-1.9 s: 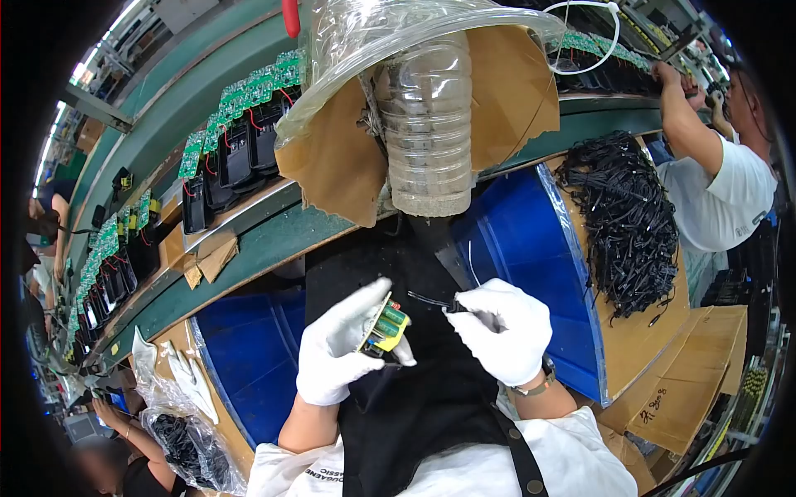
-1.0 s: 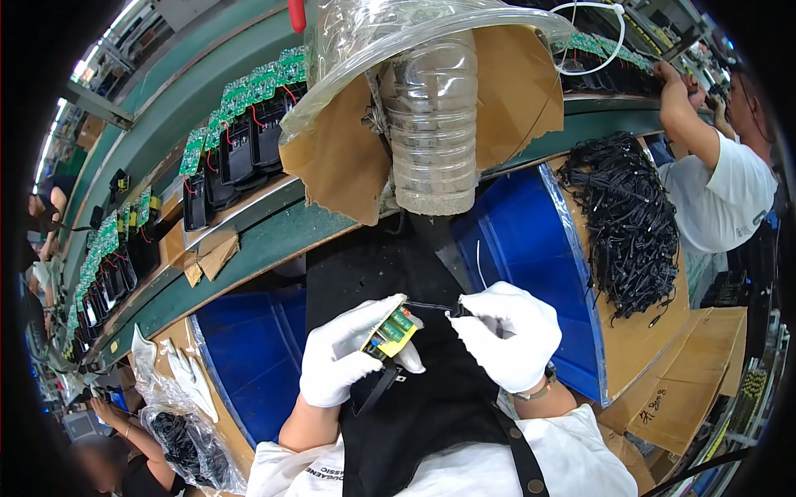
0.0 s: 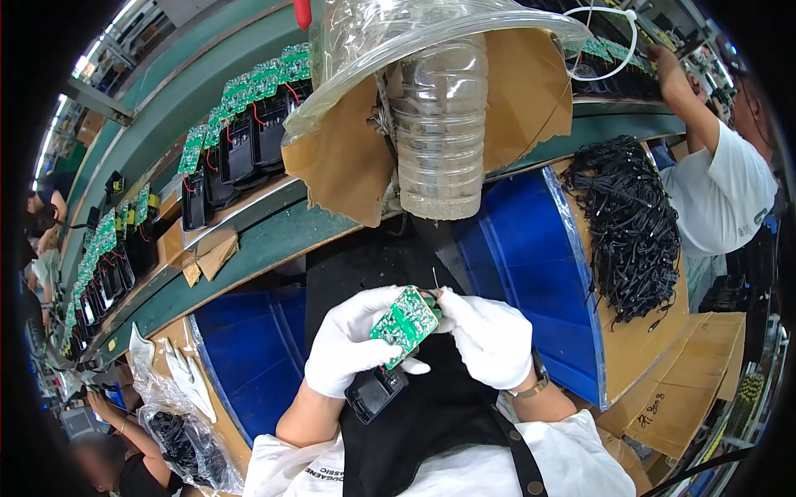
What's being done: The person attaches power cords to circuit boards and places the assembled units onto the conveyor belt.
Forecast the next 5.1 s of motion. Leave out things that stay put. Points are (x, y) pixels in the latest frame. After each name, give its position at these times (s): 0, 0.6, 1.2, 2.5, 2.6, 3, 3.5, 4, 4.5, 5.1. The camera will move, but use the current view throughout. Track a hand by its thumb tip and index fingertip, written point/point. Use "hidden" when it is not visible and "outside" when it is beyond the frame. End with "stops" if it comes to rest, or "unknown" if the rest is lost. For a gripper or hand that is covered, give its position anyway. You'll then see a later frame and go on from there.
green circuit board with black plug casing: (404, 326) (424, 259) (425, 253) (429, 252) (430, 252) (428, 251) (427, 276) (84, 339) (126, 74) (191, 88)
green circuit board with black plug casing: (192, 150) (192, 150) (192, 150) (192, 150) (192, 150) (192, 150) (192, 150) (192, 150) (192, 150) (204, 136)
bundled black power cord: (437, 302) hidden hidden hidden hidden hidden hidden (186, 285) (166, 201) (164, 106)
thin silver solder wire: (435, 278) (469, 249) (464, 240) (461, 237) (461, 235) (455, 230) (477, 229) (508, 240) (515, 238) (531, 224)
left hand: (396, 354)/(402, 289) (430, 292)/(421, 239) (430, 285)/(420, 233) (430, 285)/(422, 234) (431, 283)/(421, 234) (431, 279)/(420, 231) (426, 301)/(423, 252) (111, 357)/(120, 260) (147, 70)/(129, 64) (201, 156)/(189, 126)
right hand: (457, 320)/(438, 288) (494, 252)/(494, 242) (488, 246)/(490, 236) (485, 242)/(483, 234) (483, 243)/(482, 233) (478, 240)/(477, 230) (499, 238)/(499, 227) (523, 250)/(523, 244) (530, 248)/(529, 240) (551, 255)/(543, 230)

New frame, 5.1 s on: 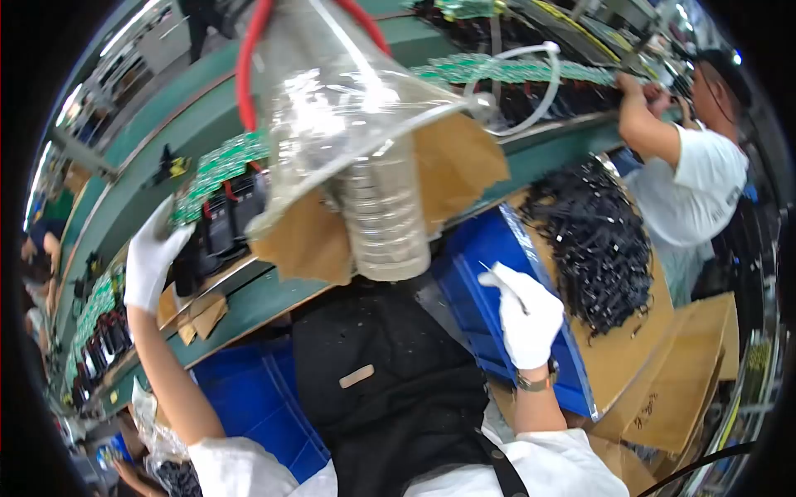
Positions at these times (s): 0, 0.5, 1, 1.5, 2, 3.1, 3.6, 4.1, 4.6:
green circuit board with black plug casing: (187, 209) (133, 253) (156, 315) (218, 338) (379, 414) (362, 393) (364, 392) (370, 394) (373, 393)
bundled black power cord: hidden (553, 192) (653, 175) (675, 246) (424, 383) (422, 374) (422, 369) (420, 367) (419, 374)
thin silver solder wire: (485, 266) hidden hidden hidden (415, 352) (421, 356) (412, 354) (410, 355) (407, 363)
left hand: (185, 228)/(171, 197) (126, 273)/(119, 255) (155, 347)/(151, 319) (237, 358)/(205, 320) (386, 449)/(386, 383) (341, 421)/(382, 363) (347, 415)/(381, 366) (361, 422)/(373, 362) (365, 419)/(378, 360)
right hand: (507, 291)/(496, 270) (549, 204)/(543, 194) (660, 185)/(668, 181) (666, 230)/(677, 231) (409, 392)/(419, 381) (431, 376)/(416, 372) (434, 375)/(427, 378) (428, 364)/(424, 379) (428, 372)/(422, 386)

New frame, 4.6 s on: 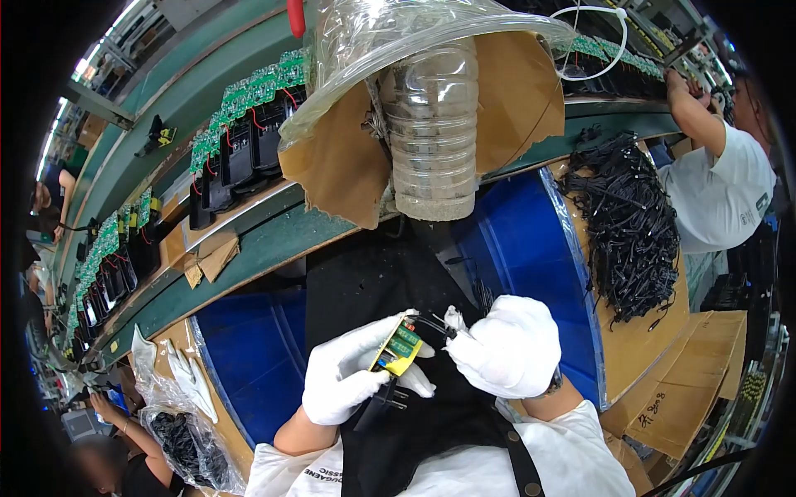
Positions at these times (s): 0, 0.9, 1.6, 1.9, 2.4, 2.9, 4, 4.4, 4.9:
green circuit board with black plug casing: (397, 349) (394, 352) (352, 352) (354, 397) (363, 319) (378, 337) (392, 330) (397, 334) (416, 342)
bundled black power cord: (450, 332) (452, 341) (431, 349) (427, 352) (451, 322) (447, 332) (449, 318) (444, 311) (451, 313)
thin silver solder wire: (438, 318) (441, 325) (434, 317) (434, 311) (434, 301) (443, 304) (445, 296) (447, 288) (441, 284)
left hand: (387, 379)/(405, 313) (377, 374)/(406, 330) (410, 360)/(374, 337) (400, 375)/(375, 362) (401, 351)/(361, 274) (350, 356)/(386, 306) (372, 349)/(396, 304) (396, 368)/(392, 300) (404, 370)/(409, 306)
right hand: (459, 331)/(453, 345) (460, 352)/(457, 355) (430, 359)/(443, 344) (413, 374)/(432, 366) (448, 326)/(442, 318) (447, 331)/(448, 320) (454, 320)/(451, 316) (447, 315)/(448, 309) (450, 312)/(445, 284)

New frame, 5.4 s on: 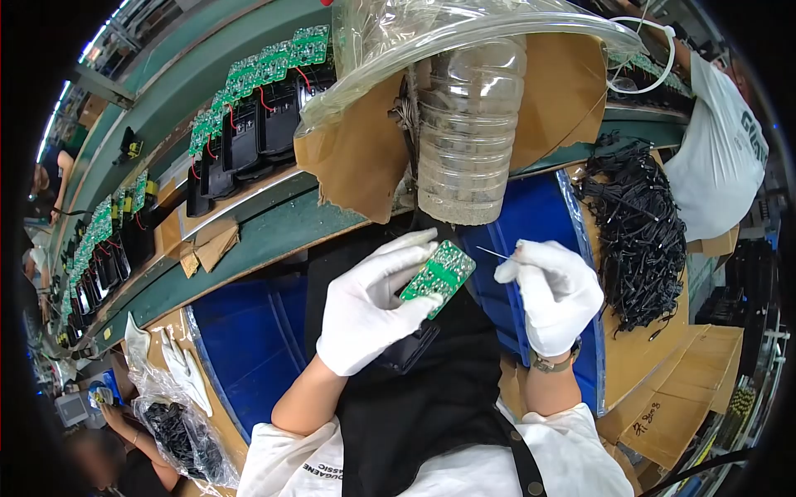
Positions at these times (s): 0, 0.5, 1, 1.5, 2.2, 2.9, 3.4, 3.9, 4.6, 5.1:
green circuit board with black plug casing: (438, 278) (444, 266) (441, 261) (444, 278) (447, 263) (446, 279) (309, 364) hidden (194, 67) (194, 67)
green circuit board with black plug casing: (200, 135) (200, 135) (200, 135) (200, 135) (200, 135) (200, 135) (200, 135) (200, 135) (200, 135) (118, 240)
bundled black power cord: hidden hidden hidden hidden hidden hidden hidden (126, 140) (163, 99) (163, 99)
thin silver solder wire: (493, 252) (472, 234) (468, 230) (491, 236) (473, 234) (487, 235) (517, 250) (520, 249) (560, 233) hidden
left hand: (434, 305)/(429, 250) (441, 288)/(434, 240) (434, 284)/(433, 236) (433, 303)/(436, 249) (444, 287)/(438, 238) (436, 304)/(438, 250) (301, 394)/(293, 299) unknown
right hand: (515, 264)/(518, 247) (500, 241)/(500, 233) (492, 237)/(495, 229) (502, 242)/(504, 235) (492, 242)/(494, 232) (504, 244)/(508, 233) (531, 256)/(535, 252) (535, 257)/(534, 252) (574, 262)/(573, 236) (609, 195)/(606, 172)

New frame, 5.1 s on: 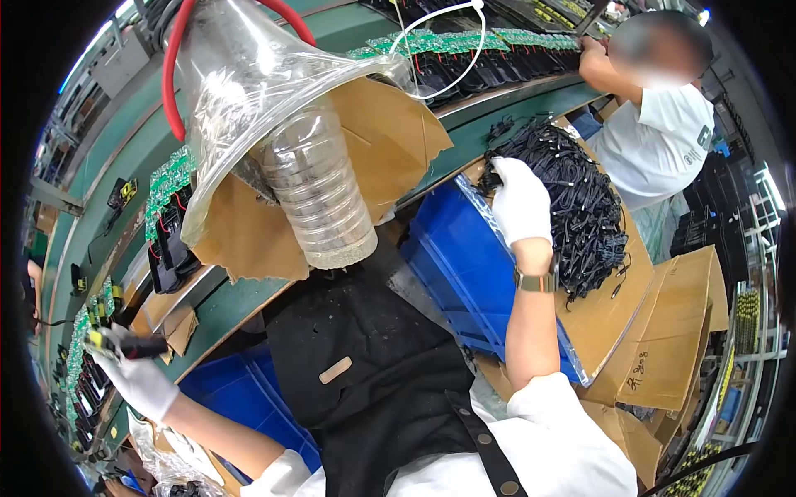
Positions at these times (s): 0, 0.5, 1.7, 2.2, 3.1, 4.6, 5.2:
green circuit board with black plug casing: (102, 342) (182, 361) (352, 392) (359, 407) (327, 414) (327, 387) (375, 415)
bundled black power cord: (495, 174) (548, 178) (383, 380) (383, 376) (385, 362) (392, 369) (381, 363)
thin silver solder wire: hidden hidden (364, 334) (370, 330) (383, 322) (376, 339) (385, 304)
left hand: (108, 353)/(98, 332) (162, 372)/(175, 337) (362, 429)/(347, 362) (384, 432)/(366, 370) (346, 449)/(332, 375) (286, 395)/(334, 357) (365, 445)/(352, 397)
right hand: (508, 181)/(498, 162) (534, 185)/(549, 163) (379, 404)/(370, 376) (380, 391)/(390, 376) (382, 366)/(378, 355) (391, 377)/(399, 373) (375, 368)/(382, 349)

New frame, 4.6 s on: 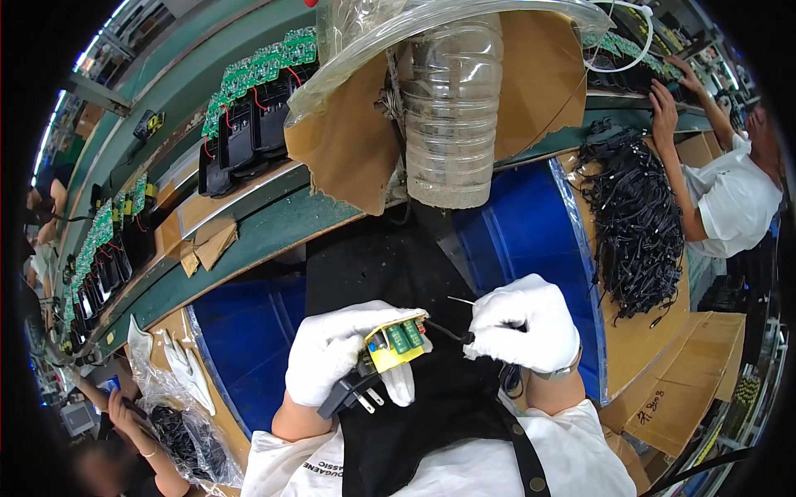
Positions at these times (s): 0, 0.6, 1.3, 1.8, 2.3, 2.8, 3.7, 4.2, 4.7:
green circuit board with black plug casing: (396, 342) (434, 383) (428, 376) (435, 255) (435, 250) (434, 245) (437, 257) (439, 248) (437, 246)
thin silver solder wire: (461, 299) (484, 264) (473, 253) (506, 211) (469, 223) (463, 216) (493, 224) (464, 223) (461, 219)
left hand: (355, 344)/(408, 308) (416, 417)/(423, 359) (404, 410)/(439, 342) (436, 284)/(427, 232) unknown
right hand: (469, 345)/(476, 343) (455, 332)/(465, 312) (492, 303)/(468, 293) (512, 245)/(521, 220) (487, 247)/(484, 231) (483, 241)/(480, 221) (505, 252)/(501, 228) (479, 239)/(485, 230) (472, 230)/(478, 223)

